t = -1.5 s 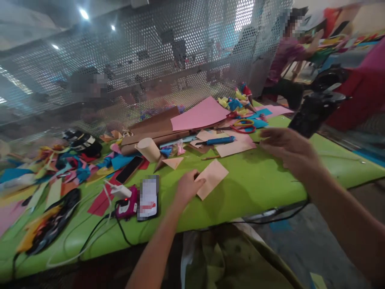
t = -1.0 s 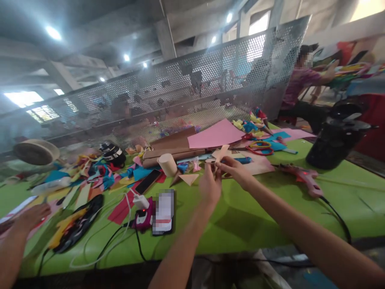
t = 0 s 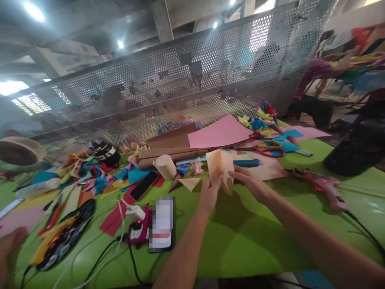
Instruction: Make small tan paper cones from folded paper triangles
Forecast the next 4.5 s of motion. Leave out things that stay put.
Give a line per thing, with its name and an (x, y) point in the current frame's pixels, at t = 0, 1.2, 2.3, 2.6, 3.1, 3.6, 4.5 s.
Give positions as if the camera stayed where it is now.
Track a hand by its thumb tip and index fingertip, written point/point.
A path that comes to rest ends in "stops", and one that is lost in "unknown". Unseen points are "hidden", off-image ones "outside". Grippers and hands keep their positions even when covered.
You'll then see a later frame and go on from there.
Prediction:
folded tan paper sheet: (220, 167) (231, 174) (232, 175) (231, 172) (233, 164) (234, 162) (228, 168)
left hand: (222, 175)/(220, 168) (220, 178)/(218, 179) (222, 179)/(221, 178) (224, 179)/(222, 180) (224, 177)/(224, 175) (223, 175)/(223, 179) (228, 176)/(226, 177)
right hand: (225, 174)/(220, 172) (245, 162)/(240, 146) (246, 174)/(245, 172) (245, 173)/(247, 173) (244, 162)/(252, 166) (245, 161)/(248, 149) (233, 171)/(235, 172)

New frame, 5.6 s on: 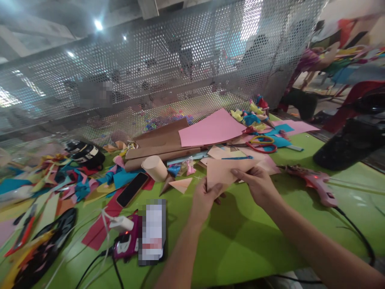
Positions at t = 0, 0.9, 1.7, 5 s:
folded tan paper sheet: (224, 171) (223, 169) (248, 150) (233, 163)
left hand: (224, 182)/(219, 179) (224, 182)/(218, 183) (220, 181)/(215, 179) (225, 227)/(235, 229)
right hand: (230, 172)/(233, 170) (251, 155)/(252, 159) (246, 157)/(249, 161) (235, 169)/(238, 172)

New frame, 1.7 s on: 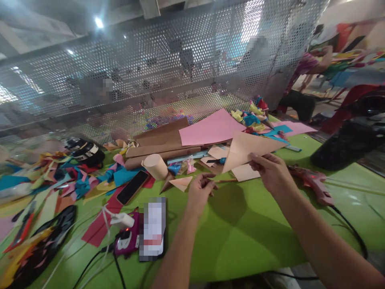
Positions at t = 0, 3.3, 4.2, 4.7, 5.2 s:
folded tan paper sheet: (248, 149) (233, 162) (224, 165) stops
left hand: (220, 179)/(215, 178) (226, 220)/(235, 223) (213, 175)/(218, 189) (216, 177)/(218, 182) (219, 180)/(219, 184)
right hand: (246, 156)/(249, 160) (235, 168)/(238, 171) (227, 171)/(230, 176) (227, 170)/(229, 176) (225, 174)/(228, 177)

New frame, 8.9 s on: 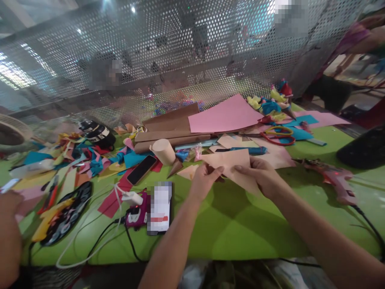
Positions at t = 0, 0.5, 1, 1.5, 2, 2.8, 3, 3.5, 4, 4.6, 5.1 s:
folded tan paper sheet: (233, 167) (235, 160) (232, 162) (237, 165) (240, 166) (238, 171) (238, 170) (238, 166) (238, 163) (239, 161) (244, 160)
left hand: (228, 166)/(223, 163) (229, 170)/(227, 172) (219, 166)/(218, 171) (217, 169)/(220, 171) (220, 171)/(223, 171) (219, 169)/(222, 170) (220, 170)/(224, 168) (220, 170)/(223, 163) (225, 170)/(227, 161) (225, 171)/(223, 156) (227, 171)/(229, 165)
right hand: (234, 167)/(232, 162) (235, 164)/(235, 160) (237, 162)/(242, 153) (232, 167)/(230, 167) (230, 170)/(230, 169) (228, 172)/(228, 171) (226, 173)/(227, 173) (225, 174)/(228, 172) (227, 171)/(230, 172) (226, 173)/(225, 169) (226, 169)/(229, 171)

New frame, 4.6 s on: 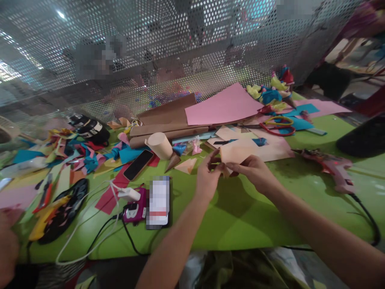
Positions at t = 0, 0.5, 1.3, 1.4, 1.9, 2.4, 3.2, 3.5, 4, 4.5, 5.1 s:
folded tan paper sheet: (238, 153) (243, 152) (247, 152) (247, 152) (252, 152) (251, 152) (249, 154) (248, 155) (232, 147) (238, 163) (233, 161)
left hand: (224, 164)/(221, 149) (225, 164)/(227, 158) (227, 165)/(226, 162) (227, 165)/(227, 162) (233, 171)/(231, 159) (226, 168)/(230, 158) (219, 165)/(225, 157) (219, 163)/(225, 158) (205, 155)/(208, 153) (211, 160)/(220, 158) (215, 158)/(212, 154)
right hand: (224, 166)/(223, 162) (225, 162)/(228, 164) (226, 162)/(229, 165) (226, 161)/(229, 165) (229, 156)/(234, 163) (230, 154)/(239, 169) unknown

